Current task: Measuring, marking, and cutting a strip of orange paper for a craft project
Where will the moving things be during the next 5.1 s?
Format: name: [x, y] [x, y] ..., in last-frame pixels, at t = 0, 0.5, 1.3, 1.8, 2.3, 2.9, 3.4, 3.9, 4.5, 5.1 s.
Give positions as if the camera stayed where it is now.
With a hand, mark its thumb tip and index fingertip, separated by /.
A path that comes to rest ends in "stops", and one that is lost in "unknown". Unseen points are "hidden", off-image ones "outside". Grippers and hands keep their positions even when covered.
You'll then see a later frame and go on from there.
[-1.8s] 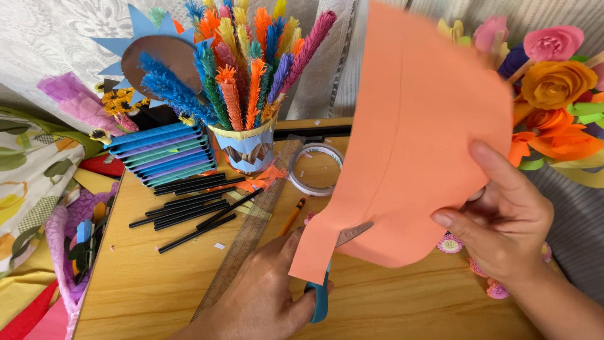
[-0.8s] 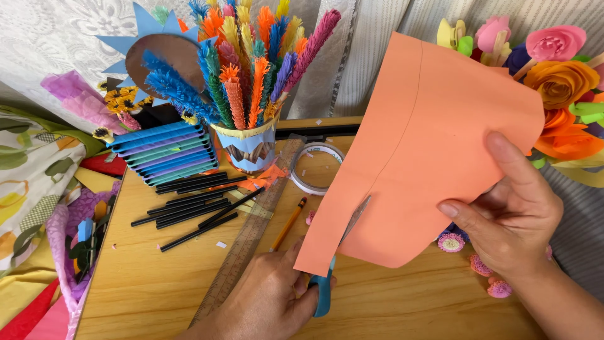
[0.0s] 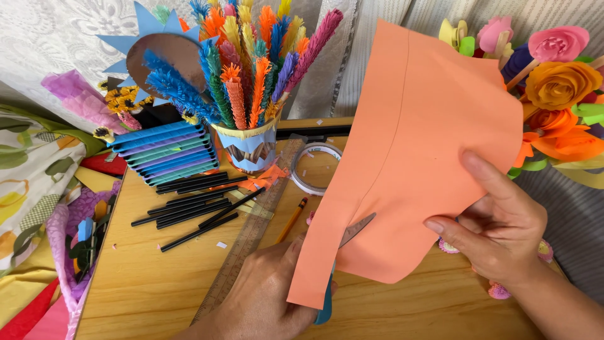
orange paper sheet: [425, 151] [426, 154] [424, 159] [431, 155] [430, 161] [410, 179] [416, 170] [407, 171] [415, 165] [416, 165]
left hand: [311, 284]/[318, 263] [315, 284]/[323, 268] [321, 278]/[320, 252] [315, 281]/[322, 257] [309, 285]/[330, 265] [323, 288]/[322, 268] [312, 288]/[326, 272] [314, 288]/[321, 265] [321, 287]/[321, 276] [313, 296]/[326, 285]
right hand: [433, 225]/[473, 156] [433, 221]/[472, 157] [426, 234]/[453, 171] [425, 227]/[461, 163] [425, 224]/[462, 163] [417, 240]/[447, 175] [413, 233]/[445, 170] [423, 225]/[445, 162] [412, 234]/[437, 172] [413, 229]/[437, 174]

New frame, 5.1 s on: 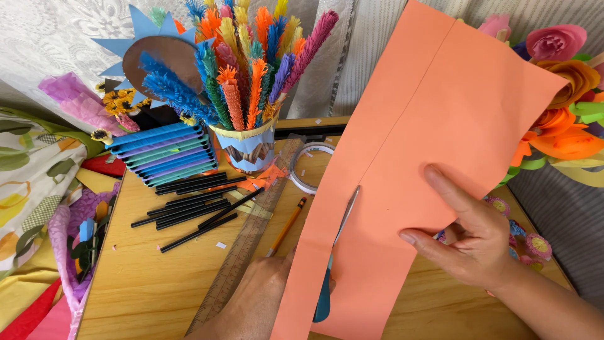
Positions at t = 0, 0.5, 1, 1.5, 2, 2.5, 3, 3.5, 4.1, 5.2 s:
orange paper sheet: [415, 165] [401, 184] [396, 184] [391, 189] [387, 197] [389, 199] [387, 214] [387, 214] [379, 224] [378, 239]
blue-handled scissors: [330, 260] [331, 266] [329, 262] [329, 264] [329, 263] [332, 265] [329, 266] [329, 263] [333, 257] [316, 268]
left hand: [313, 297]/[326, 286] [310, 295]/[325, 285] [311, 294]/[325, 289] [312, 292]/[324, 289] [307, 293]/[324, 285] [316, 296]/[321, 265] [323, 285]/[320, 270] [318, 285]/[324, 273] [312, 296]/[327, 292] [299, 297]/[280, 290]
right hand: [412, 230]/[436, 175] [409, 238]/[421, 186] [408, 229]/[423, 184] [404, 243]/[415, 192] [401, 250]/[408, 201] [419, 230]/[426, 184] [407, 242]/[416, 190] [406, 237]/[417, 187] [397, 246]/[402, 196] [467, 229]/[446, 176]

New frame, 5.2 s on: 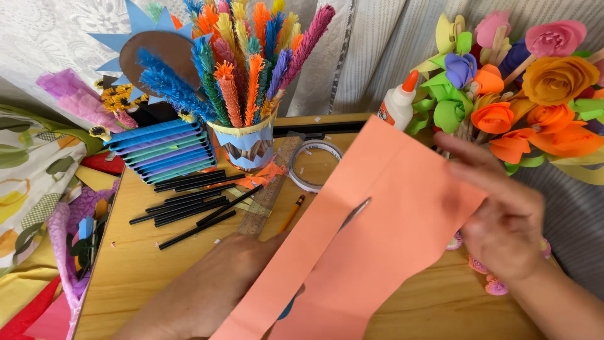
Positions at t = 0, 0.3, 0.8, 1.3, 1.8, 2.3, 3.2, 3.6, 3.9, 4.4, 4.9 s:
orange paper sheet: [377, 236] [367, 272] [363, 285] [364, 284] [360, 290] [357, 291] [360, 296] [360, 296] [358, 293] [357, 304] [357, 304]
blue-handled scissors: [316, 264] [320, 279] [336, 274] [336, 273] [338, 275] [339, 274] [337, 279] [334, 279] [336, 277] [337, 284] [338, 282]
left hand: [299, 293]/[280, 287] [300, 302]/[301, 289] [307, 315]/[306, 294] [300, 302]/[314, 286] [312, 313]/[305, 297] [313, 315]/[314, 286] [300, 305]/[312, 285] [290, 302]/[301, 278] [299, 308]/[306, 283] [291, 301]/[304, 275] [297, 307]/[312, 278]
right hand: [467, 225]/[447, 172] [427, 225]/[420, 193] [396, 245]/[387, 205] [396, 241]/[389, 203] [391, 247]/[381, 209] [387, 250]/[378, 215] [383, 252]/[372, 225] [381, 254]/[371, 227] [382, 252]/[372, 225] [376, 263]/[365, 234] [375, 262]/[365, 236]

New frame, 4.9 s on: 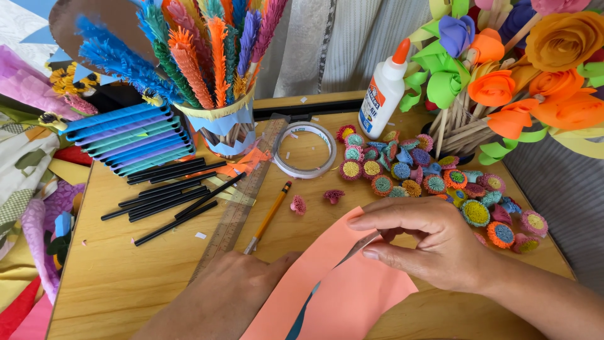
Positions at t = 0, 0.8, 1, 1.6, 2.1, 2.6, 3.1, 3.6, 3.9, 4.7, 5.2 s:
orange paper sheet: [347, 296] [326, 305] [359, 336] outside outside outside outside hidden hidden hidden hidden
orange paper strip: hidden [279, 285] [315, 320] outside [405, 257] [364, 245] [360, 241] [319, 246] [317, 241] [311, 241] [306, 247]
blue-handled scissors: [328, 272] [248, 207] [228, 204] [183, 211] stops
left hand: [286, 301]/[301, 270] [229, 234]/[217, 218] [206, 225]/[187, 226] [340, 320]/[337, 263] outside/[389, 304] [276, 272]/[293, 241] [279, 235]/[290, 230] [294, 243]/[308, 238] [269, 233]/[277, 230] [252, 225]/[255, 231] [248, 228]/[251, 234]
right hand: [365, 252]/[354, 224] [378, 251]/[366, 219] [394, 304]/[381, 277] outside [501, 272]/[503, 219] [482, 282]/[462, 237] [444, 275]/[436, 232] [326, 252]/[306, 221] [331, 246]/[320, 228] [331, 242]/[319, 235] [337, 252]/[309, 243]

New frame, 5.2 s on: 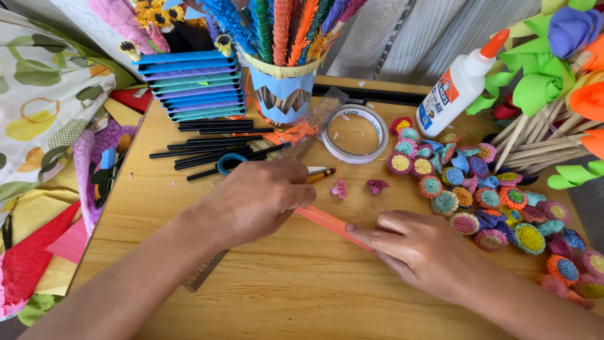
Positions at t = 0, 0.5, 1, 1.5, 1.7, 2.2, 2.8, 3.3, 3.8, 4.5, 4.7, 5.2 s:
yellow pencil: [320, 176] [320, 176] [320, 176] [320, 176] [320, 176] [320, 176] [320, 176] [320, 176] [320, 176] [259, 202] [260, 204] [257, 196]
clear brownish ruler: [295, 151] [295, 151] [295, 151] [295, 151] [295, 151] [295, 151] [295, 151] [295, 151] [295, 151] [282, 162] [249, 203] [246, 199]
left hand: [289, 198]/[292, 205] [297, 201]/[286, 212] [296, 205]/[280, 217] [298, 208]/[282, 220] [296, 206]/[282, 219] [298, 209]/[281, 220] [296, 206]/[280, 217] [300, 208]/[282, 218] [279, 199]/[299, 212] [285, 233]/[285, 235] [290, 242]/[295, 230] [291, 233]/[316, 207]
right hand: [374, 244]/[348, 228] [372, 248]/[346, 233] [370, 250]/[344, 235] [369, 252]/[345, 234] [368, 250]/[344, 234] [368, 249]/[345, 236] [369, 251]/[345, 236] [368, 251]/[346, 238] [370, 252]/[347, 236] [366, 255]/[346, 240] [364, 255]/[346, 240] [366, 249]/[348, 228]

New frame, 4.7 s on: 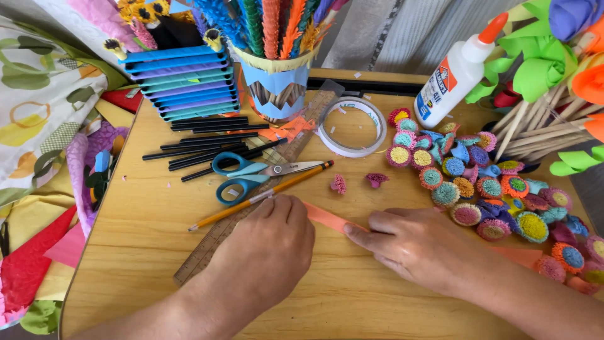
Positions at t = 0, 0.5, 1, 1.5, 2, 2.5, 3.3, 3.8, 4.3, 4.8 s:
orange paper strip: [337, 224] [346, 224] [345, 219] [350, 220] [347, 219] [349, 219] [347, 219] [341, 215] [347, 222] [345, 226]
yellow pencil: [261, 196] [258, 188] [255, 184] stops
left hand: [294, 235]/[298, 222] [294, 225]/[319, 198] [299, 218]/[312, 186] [298, 222]/[316, 192] [298, 223]/[323, 199] [300, 221]/[321, 198] [297, 221]/[319, 200] [309, 229]/[350, 212] [279, 199]/[282, 202] [297, 194]/[283, 192]
right hand: [369, 245]/[350, 230] [371, 239]/[352, 218] [374, 236]/[357, 223] [377, 233]/[363, 220] [380, 237]/[361, 223] [382, 239]/[359, 223] [381, 241]/[359, 226] [381, 242]/[358, 227] [386, 245]/[364, 233] [387, 253]/[359, 235]

